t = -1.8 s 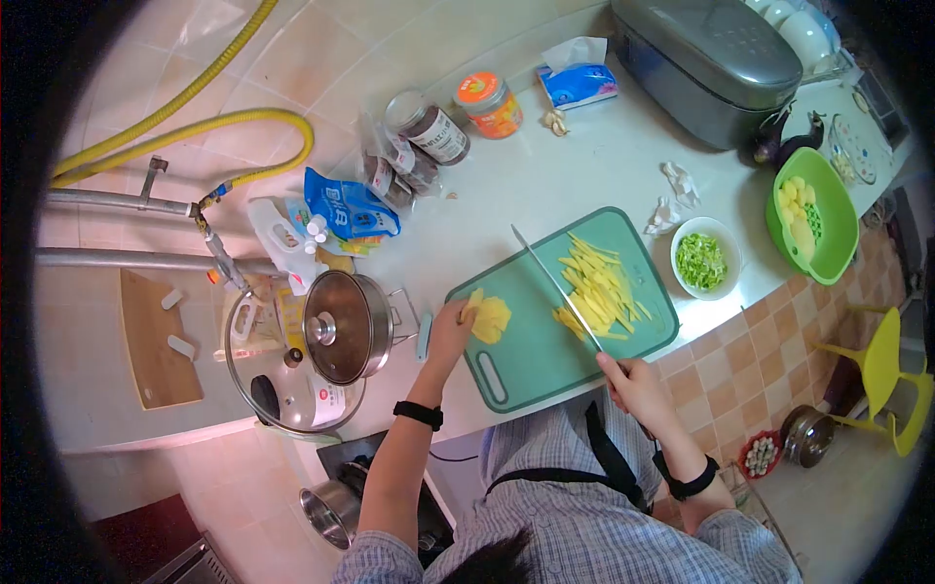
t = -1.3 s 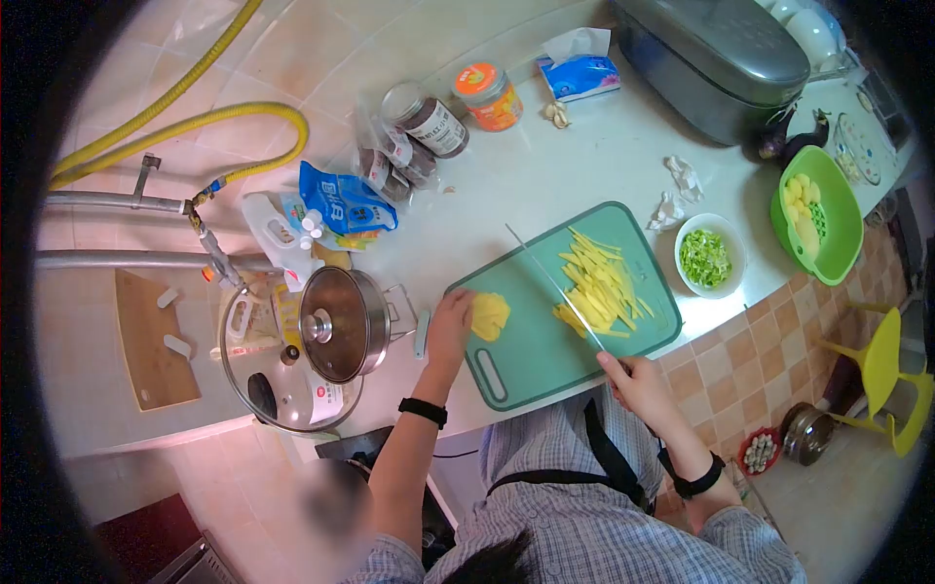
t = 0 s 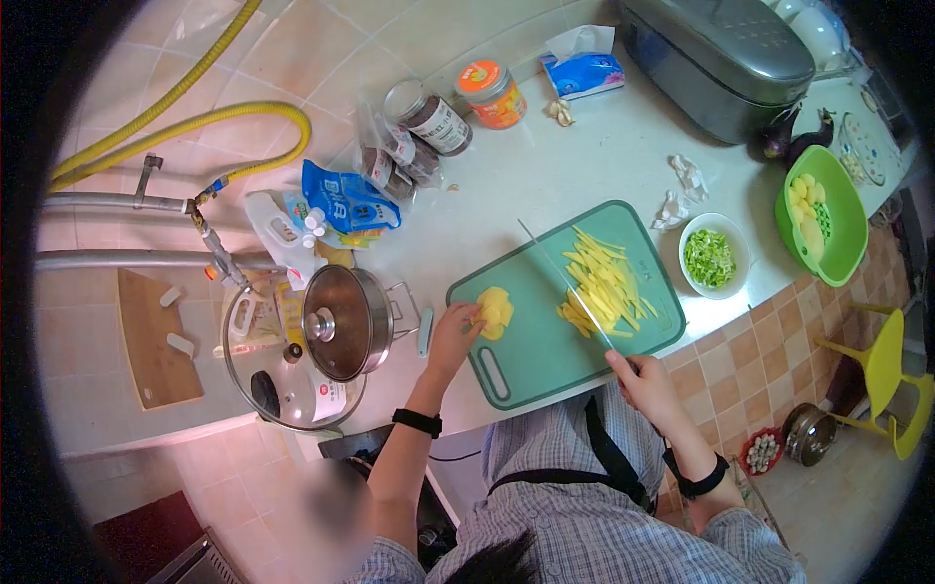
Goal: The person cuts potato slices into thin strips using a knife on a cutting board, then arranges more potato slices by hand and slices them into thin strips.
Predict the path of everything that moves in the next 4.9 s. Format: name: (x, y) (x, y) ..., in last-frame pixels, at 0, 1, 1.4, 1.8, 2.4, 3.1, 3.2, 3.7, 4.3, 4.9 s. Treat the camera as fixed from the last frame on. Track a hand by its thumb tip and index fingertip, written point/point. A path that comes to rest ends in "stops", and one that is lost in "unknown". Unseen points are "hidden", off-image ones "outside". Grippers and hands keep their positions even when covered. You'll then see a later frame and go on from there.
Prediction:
kitchen knife: (576, 296) (577, 307) (574, 307) (581, 312) (578, 313) (568, 316) (564, 317) (564, 318) (566, 318) (547, 319)
stack of half-round potato slices: (489, 314) (489, 314) (489, 314) (490, 314) (487, 306) (520, 335) (521, 336) (525, 339) (527, 335) (542, 331)
small potato slice: (479, 315) (466, 298) hidden hidden hidden (466, 298) stops
left hand: (489, 326)/(479, 307) (465, 303)/(459, 284) (497, 315)/(484, 295) (491, 312)/(486, 289) (488, 309)/(482, 286) (531, 359)/(510, 321) (525, 363)/(508, 322) (518, 355)/(528, 312) (536, 354)/(517, 318) (546, 348)/(541, 333)
right hand: (609, 354)/(625, 382) (613, 363)/(626, 387) (611, 367)/(618, 384) (615, 371)/(629, 398) (612, 370)/(627, 399) (601, 374)/(612, 392) (599, 376)/(612, 394) (600, 376)/(611, 394) (601, 376)/(611, 390) (579, 364)/(592, 398)

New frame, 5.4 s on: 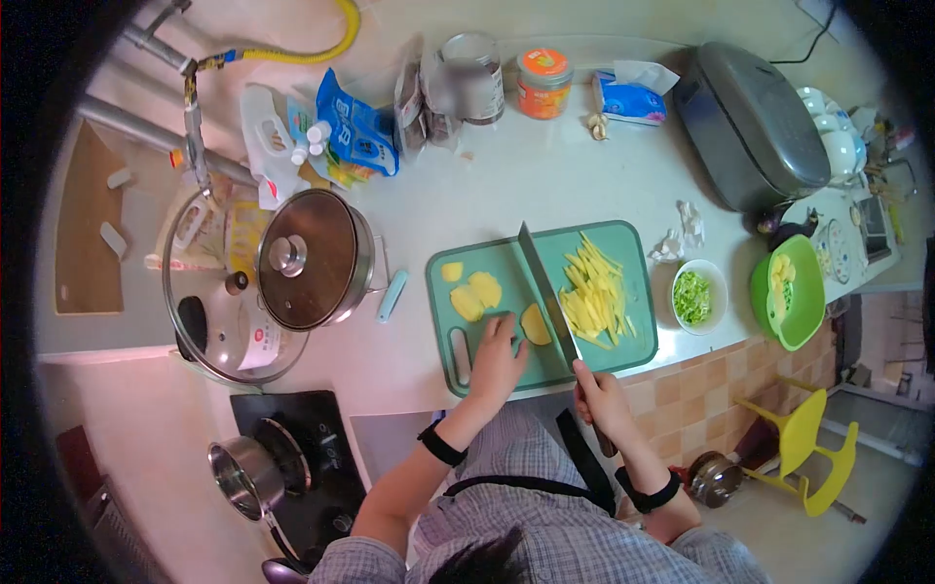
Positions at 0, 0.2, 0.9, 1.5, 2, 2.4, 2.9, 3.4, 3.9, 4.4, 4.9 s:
kitchen knife: (554, 308) (544, 306) (532, 298) (534, 298) (551, 305) (526, 303) (522, 302) (528, 299) (540, 305) (520, 304) (518, 303)
left hand: (524, 344)/(516, 322) (515, 357)/(518, 333) (516, 350)/(523, 334) (514, 350)/(521, 335) (519, 349)/(527, 332) (508, 358)/(517, 339) stops
right hand: (576, 363)/(580, 399) (570, 358)/(575, 396) (545, 349)/(550, 391) (545, 349)/(557, 386) (569, 354)/(574, 392) (547, 352)/(556, 391) (542, 352)/(552, 392) (543, 348)/(556, 385) (562, 354)/(567, 393) (540, 352)/(551, 389) (538, 352)/(548, 395)

